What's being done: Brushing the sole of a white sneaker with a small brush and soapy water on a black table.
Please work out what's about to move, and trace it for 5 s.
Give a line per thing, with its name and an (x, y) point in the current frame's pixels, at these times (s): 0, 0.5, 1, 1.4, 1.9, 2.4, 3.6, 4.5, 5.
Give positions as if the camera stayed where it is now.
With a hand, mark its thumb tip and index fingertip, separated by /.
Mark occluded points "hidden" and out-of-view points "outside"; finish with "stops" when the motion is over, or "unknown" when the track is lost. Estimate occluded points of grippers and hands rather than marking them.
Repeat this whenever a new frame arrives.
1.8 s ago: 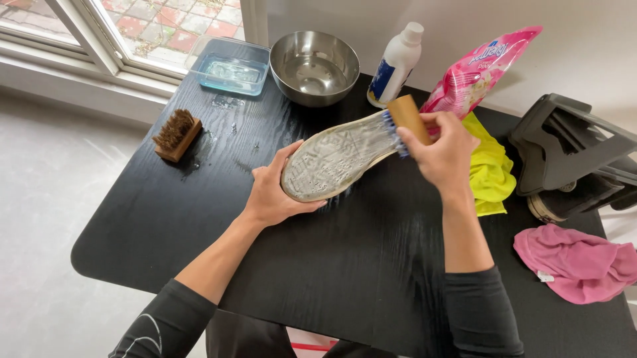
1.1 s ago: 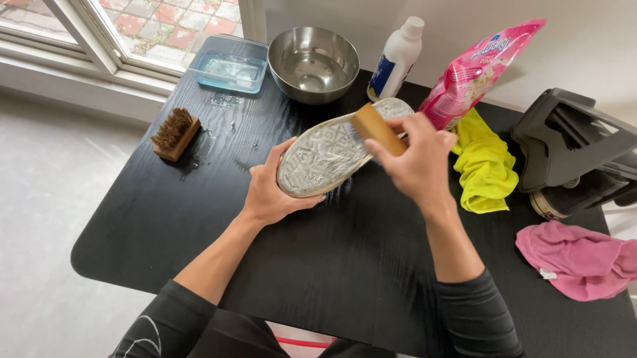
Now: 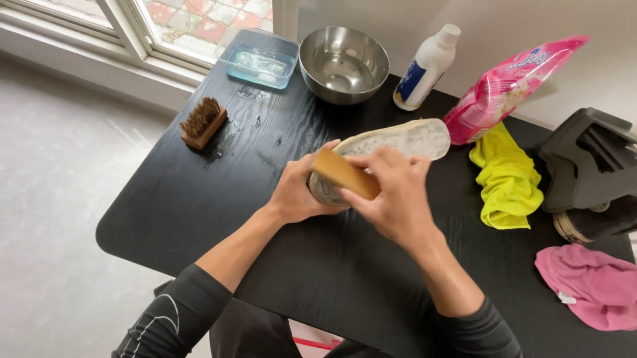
white sneaker: (374, 147) (370, 144) (371, 160) (359, 160) (368, 151) (368, 145) (355, 141) (369, 131) (370, 135)
wooden brush with blue and white bristles: (344, 173) (345, 168) (452, 131) (378, 147) (466, 126) (462, 123) (382, 143) (355, 150) (352, 151)
left hand: (353, 206)/(339, 140) (351, 204)/(333, 137) (343, 207)/(332, 136) (337, 206)/(325, 137) (338, 198)/(324, 130) (337, 195)/(324, 125) (339, 185)/(313, 128) (350, 195)/(327, 132) (346, 199)/(327, 136)
right hand: (337, 196)/(348, 161) (338, 187)/(348, 154) (444, 137)/(472, 126) (363, 163)/(386, 139) (460, 132)/(486, 124) (456, 131)/(478, 118) (367, 158)/(394, 147) (354, 168)/(361, 135) (351, 170)/(357, 135)

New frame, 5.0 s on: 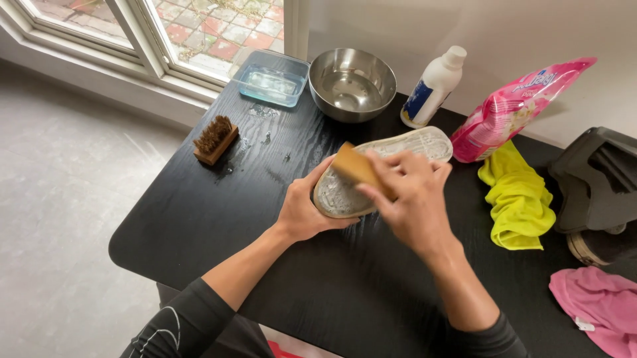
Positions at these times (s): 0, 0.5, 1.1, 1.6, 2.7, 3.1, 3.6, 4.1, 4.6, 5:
white sneaker: (378, 154) (380, 161) (374, 163) (368, 185) (370, 180) (378, 177) (377, 177) (377, 171) stops
wooden brush with blue and white bristles: (360, 170) (334, 194) (372, 189) (377, 168) (386, 162) (416, 153) (446, 147) (490, 135) (478, 144) (461, 150)
right hand: (360, 189)/(366, 155) (336, 216)/(334, 180) (376, 207)/(366, 175) (372, 189)/(379, 153) (372, 181)/(390, 151) (401, 163)/(427, 141) (438, 155)/(460, 139) (486, 139)/(511, 125) (478, 147)/(498, 140) (459, 151)/(480, 144)

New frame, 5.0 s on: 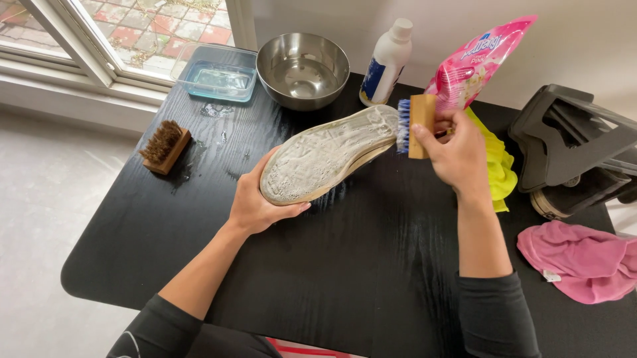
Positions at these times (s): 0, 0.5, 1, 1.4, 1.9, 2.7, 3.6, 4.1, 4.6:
white sneaker: (330, 154) (328, 158) (325, 157) (321, 158) (316, 167) (320, 167) (318, 171) (329, 151) (330, 152)
wooden brush with blue and white bristles: (417, 125) (396, 123) (368, 135) (346, 149) (325, 164) (321, 163) (327, 157) (309, 169) (302, 180)
left hand: (307, 207)/(285, 146) (310, 209)/(286, 146) (308, 204)/(283, 145) (309, 207)/(284, 148) (312, 209)/(285, 145) (314, 211)/(287, 146) (313, 213)/(286, 149) stops
right hand: (413, 127)/(435, 117) (386, 131)/(406, 114) (363, 145)/(376, 121) (346, 170)/(349, 134) (326, 186)/(327, 145) (329, 184)/(322, 147) (331, 180)/(329, 139) (315, 194)/(310, 152) (313, 206)/(300, 166)

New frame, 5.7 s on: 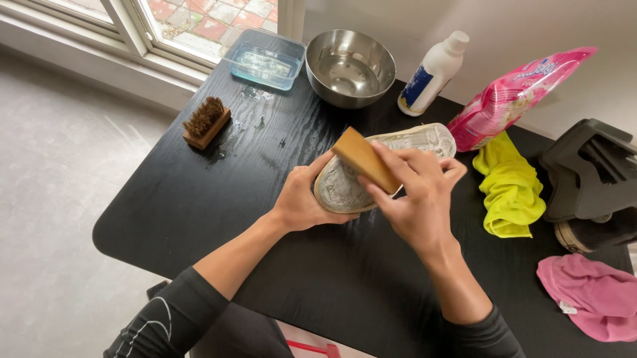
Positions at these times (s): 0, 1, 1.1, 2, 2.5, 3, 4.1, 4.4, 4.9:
white sneaker: (378, 159) (375, 164) (377, 166) (370, 167) (371, 163) (377, 166) (378, 174) (393, 160) (390, 161)
wooden brush with blue and white bristles: (365, 160) (427, 136) (428, 138) (401, 155) (404, 158) (428, 146) (394, 146) (349, 182) (357, 176)
left hand: (358, 215)/(348, 146) (355, 212)/(339, 138) (358, 216)/(344, 142) (344, 214)/(339, 140) (343, 208)/(336, 140) (353, 215)/(344, 143) (358, 224)/(351, 151) (347, 221)/(345, 156) (347, 217)/(343, 150)
right hand: (366, 185)/(372, 144) (414, 152)/(440, 127) (416, 152)/(442, 129) (406, 179)/(405, 140) (411, 172)/(407, 141) (407, 172)/(419, 131) (368, 166)/(381, 137) (325, 214)/(322, 187) (331, 206)/(330, 178)

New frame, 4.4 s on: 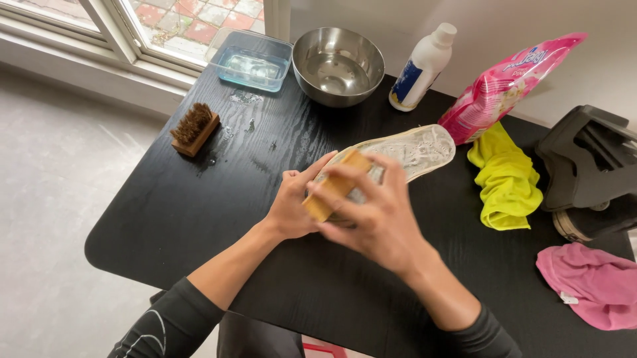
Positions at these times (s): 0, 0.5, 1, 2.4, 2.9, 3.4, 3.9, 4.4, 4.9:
white sneaker: (383, 159) (380, 160) (373, 173) (364, 172) (376, 168) (371, 164) (370, 165) (371, 165) (365, 163)
wooden brush with blue and white bristles: (337, 185) (346, 178) (422, 135) (392, 147) (461, 128) (467, 132) (417, 144) (448, 137) (413, 153)
left hand: (340, 223)/(334, 157) (340, 219)/(332, 151) (347, 226)/(336, 150) (348, 223)/(342, 148) (345, 218)/(337, 143) (340, 215)/(331, 143) (343, 216)/(334, 145) (341, 213)/(331, 146) (341, 212)/(329, 147)
right hand: (316, 219)/(310, 192) (321, 210)/(318, 182) (398, 145)/(415, 118) (363, 166)/(376, 138) (439, 136)/(456, 112) (445, 138)/(460, 117) (392, 161)/(411, 132) (420, 151)/(438, 123) (387, 172)/(400, 142)

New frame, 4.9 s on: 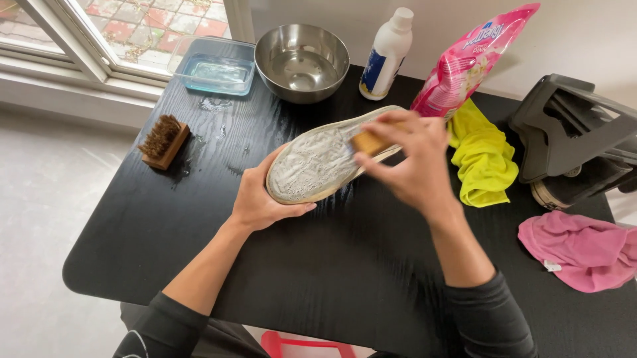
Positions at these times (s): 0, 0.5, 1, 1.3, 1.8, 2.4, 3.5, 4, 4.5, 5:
white sneaker: (332, 156) (333, 156) (346, 164) (338, 166) (337, 163) stops
wooden brush with blue and white bristles: (376, 140) (349, 155) (397, 121) (360, 133) (365, 138) (423, 111) (407, 119) (429, 114) (434, 115) (388, 128)
left hand: (314, 207)/(295, 144) (313, 210)/(294, 146) (321, 220)/(301, 151) stops
right hand: (354, 163)/(362, 131) (327, 181)/(334, 147) (371, 135)/(390, 106) (338, 152)/(351, 121) (340, 156)/(354, 125) (412, 129)/(427, 96) (397, 129)/(416, 118) (418, 123)/(442, 113) (422, 126)/(446, 110) (371, 140)/(399, 122)

